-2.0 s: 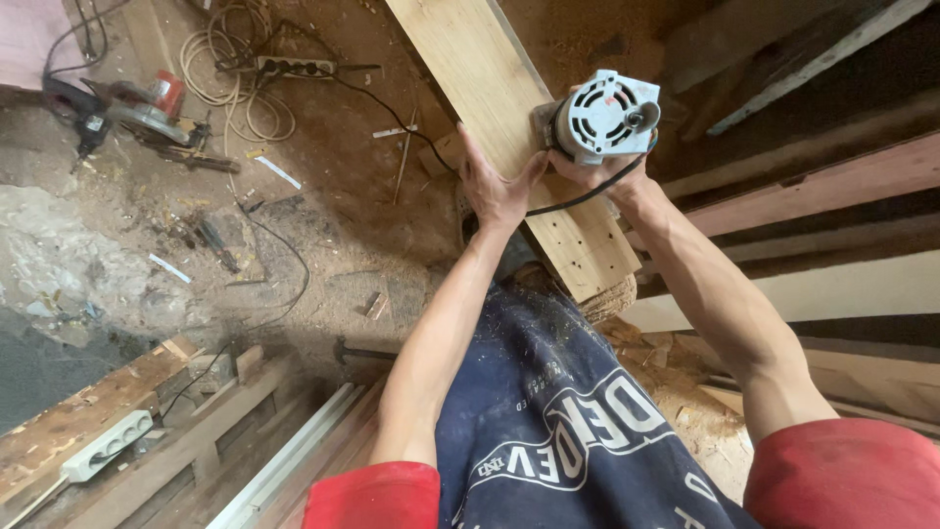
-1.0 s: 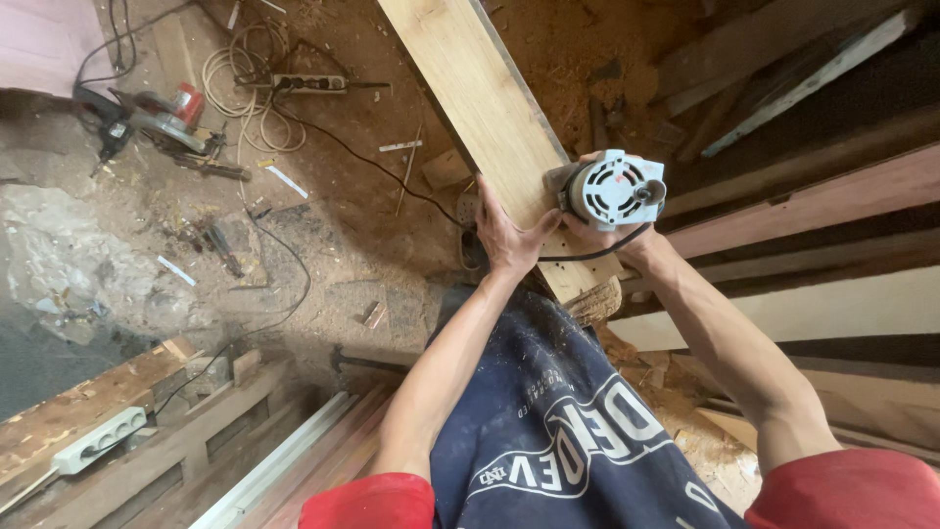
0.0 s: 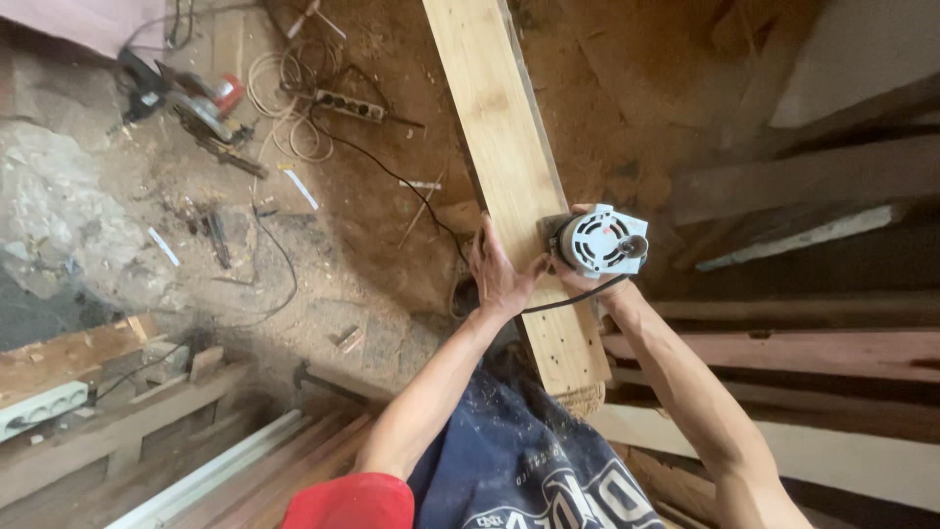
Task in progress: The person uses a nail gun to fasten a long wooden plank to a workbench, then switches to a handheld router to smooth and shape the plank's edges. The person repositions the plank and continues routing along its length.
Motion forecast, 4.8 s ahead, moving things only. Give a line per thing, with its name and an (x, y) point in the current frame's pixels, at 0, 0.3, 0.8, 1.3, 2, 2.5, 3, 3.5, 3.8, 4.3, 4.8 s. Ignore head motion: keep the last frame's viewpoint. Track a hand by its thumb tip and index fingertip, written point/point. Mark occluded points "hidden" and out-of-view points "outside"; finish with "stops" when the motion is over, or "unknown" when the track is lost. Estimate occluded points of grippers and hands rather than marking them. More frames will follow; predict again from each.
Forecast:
grey handheld trim router: (593, 241) (586, 210) (576, 170) (565, 130) (541, 65) outside outside outside outside outside outside
left hand: (552, 262)/(482, 217) (542, 233)/(474, 192) (531, 197)/(463, 154) (522, 162)/(450, 120) (501, 103)/(431, 67) (485, 54)/(417, 16) (471, 5)/outside outside outside outside outside
right hand: (551, 262)/(576, 209) (541, 234)/(568, 182) (532, 193)/(557, 146) (523, 160)/(546, 109) (501, 94)/(517, 56) (480, 26)/outside outside outside outside outside outside

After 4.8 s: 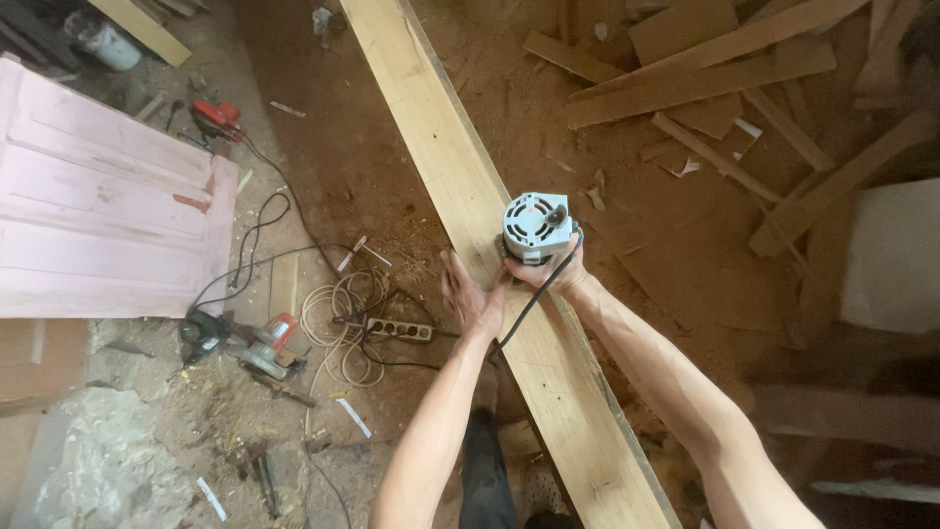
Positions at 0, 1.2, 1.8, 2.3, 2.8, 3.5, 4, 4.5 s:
grey handheld trim router: (536, 228) (529, 178) (492, 130) (469, 96) (425, 68) (399, 31) (392, 36) (397, 41)
left hand: (512, 268)/(446, 251) (498, 226)/(432, 211) (467, 177)/(412, 170) (450, 143)/(395, 138) (419, 126)/(391, 116) (428, 109)/(414, 98) (429, 117)/(417, 106) (420, 130)/(407, 108)
right hand: (504, 258)/(508, 233) (492, 212)/(507, 178) (462, 165)/(474, 137) (440, 124)/(449, 101) (413, 96)/(436, 48) (409, 68)/(429, 31) stops

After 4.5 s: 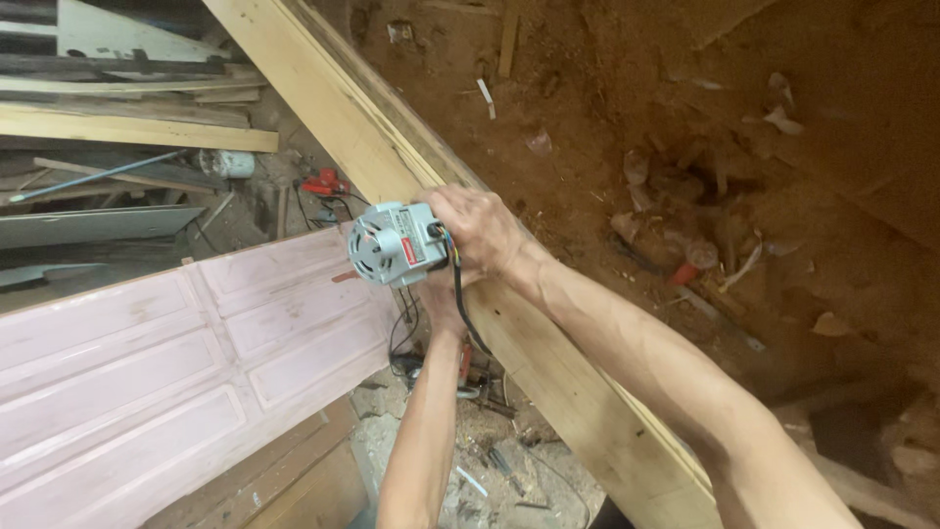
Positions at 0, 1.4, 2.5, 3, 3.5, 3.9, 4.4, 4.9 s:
grey handheld trim router: (399, 242) (385, 174) (351, 104) (343, 76) (320, 59) (308, 46) (295, 29) (295, 14)
left hand: (483, 262)/(457, 238) (433, 207)/(402, 193) (401, 156)/(365, 163) (378, 141)/(353, 150) (361, 122)/(336, 132) (350, 107)/(328, 120) (335, 93)/(314, 105) (322, 75)/(302, 85)
right hand: (426, 254)/(420, 203) (392, 212)/(366, 157) (352, 159)/(343, 119) (345, 137)/(337, 99) (323, 115)/(313, 85) (311, 100)/(300, 68) (303, 84)/(288, 53) (299, 65)/(285, 44)

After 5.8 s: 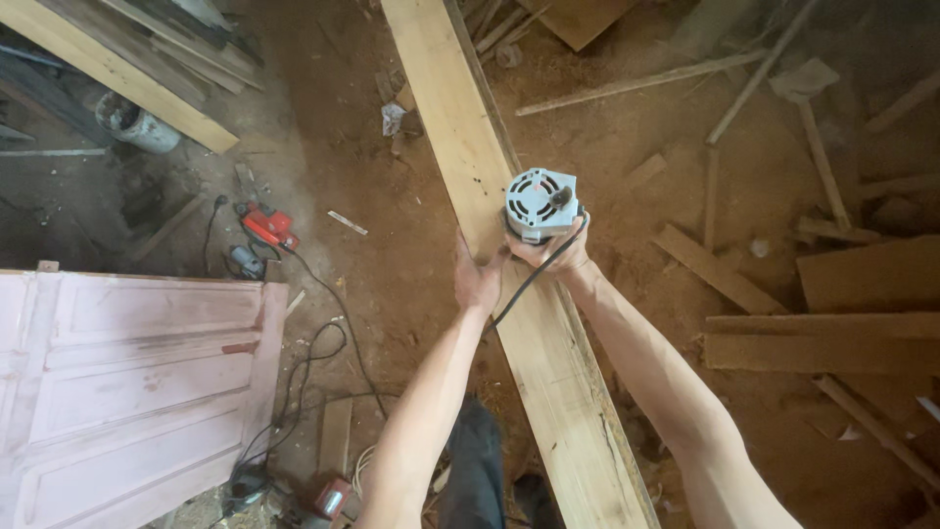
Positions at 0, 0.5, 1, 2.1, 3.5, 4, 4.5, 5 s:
grey handheld trim router: (540, 206) (533, 188) (531, 173) (514, 125) (478, 35) (471, 11) outside outside
left hand: (507, 247)/(462, 221) (502, 230)/(449, 208) (500, 219)/(447, 197) (483, 174)/(434, 155) (454, 101)/(408, 93) (435, 86)/(407, 82) (439, 100)/(410, 92) outside
right hand: (505, 235)/(513, 206) (498, 220)/(502, 193) (497, 207)/(501, 180) (479, 158)/(492, 124) (444, 67)/(452, 45) (440, 51)/(450, 20) (436, 30)/outside outside

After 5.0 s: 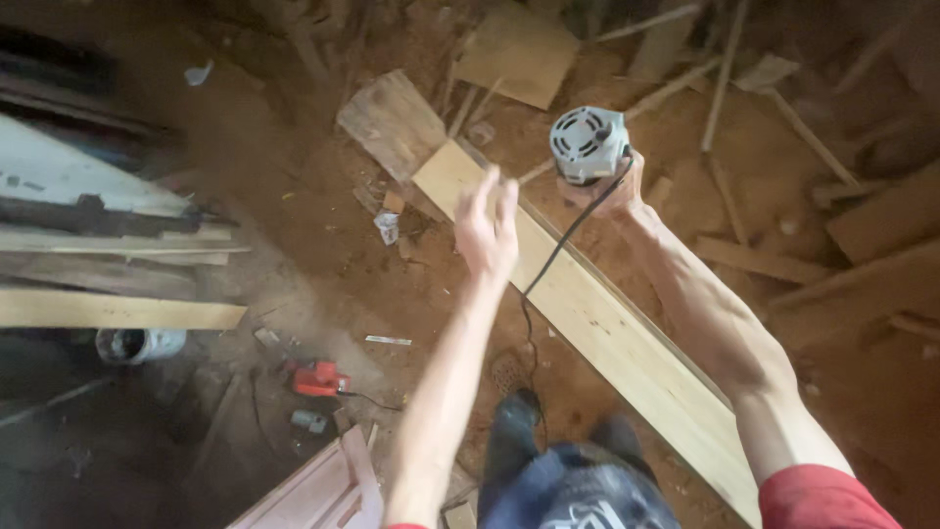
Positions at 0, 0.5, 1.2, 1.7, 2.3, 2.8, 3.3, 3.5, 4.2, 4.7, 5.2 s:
grey handheld trim router: (589, 147) (696, 243) (842, 315) outside (833, 394) (837, 401) outside outside outside (856, 473) (825, 386)
long pale grooved wooden plank: (617, 338) (617, 338) (617, 338) (617, 338) (617, 338) (617, 338) (708, 426) (679, 393) (700, 457) (628, 367) (628, 367)
left hand: (511, 193)/(495, 175) (720, 244)/(721, 217) (630, 334)/(650, 298) (598, 392)/(680, 363) (856, 365)/(896, 357) (584, 377)/(655, 334) (624, 334)/(719, 320) (664, 332)/(721, 302) (656, 314)/(694, 308) (583, 303)/(598, 279) (561, 284)/(569, 265)
right hand: (560, 179)/(580, 141) (668, 278)/(684, 229) (813, 344)/(885, 334) outside (797, 418)/(876, 413) (808, 433)/(874, 439) outside outside outside (781, 458)/(839, 458) (757, 381)/(810, 365)

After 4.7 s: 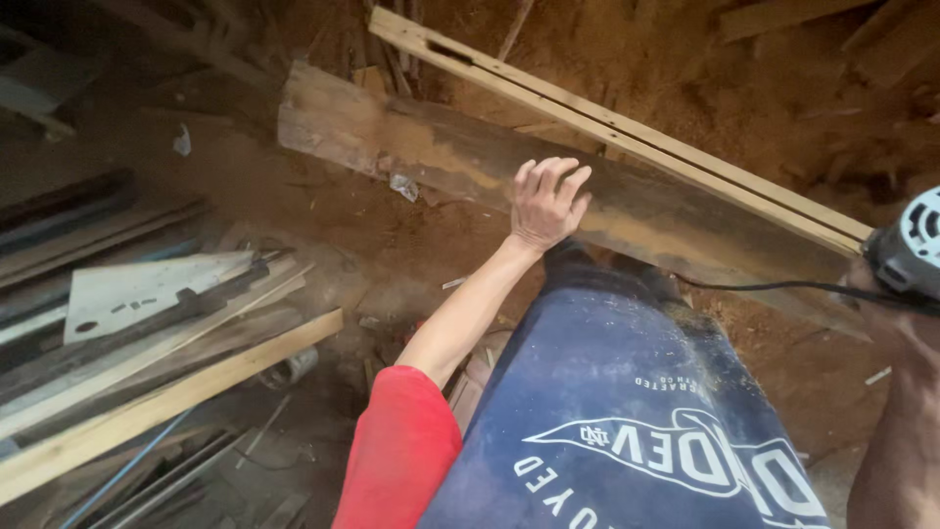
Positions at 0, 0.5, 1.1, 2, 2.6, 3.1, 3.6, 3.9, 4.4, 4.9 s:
grey handheld trim router: (911, 253) (841, 189) (848, 210) outside outside outside outside outside outside outside
long pale grooved wooden plank: (734, 188) (734, 188) (734, 188) (734, 188) outside outside outside outside outside outside
left hand: (586, 194)/(586, 168) (558, 186)/(554, 167) (566, 176)/(565, 161) (763, 232)/(774, 220) (840, 270)/(906, 221) (763, 222)/(787, 189) (807, 246)/(822, 205) (844, 253)/(846, 214) (882, 294)/(932, 261) (845, 324)/outside
right hand: (825, 267)/(889, 245) (767, 212)/(820, 172) (787, 220)/(862, 188) outside outside outside outside outside outside outside

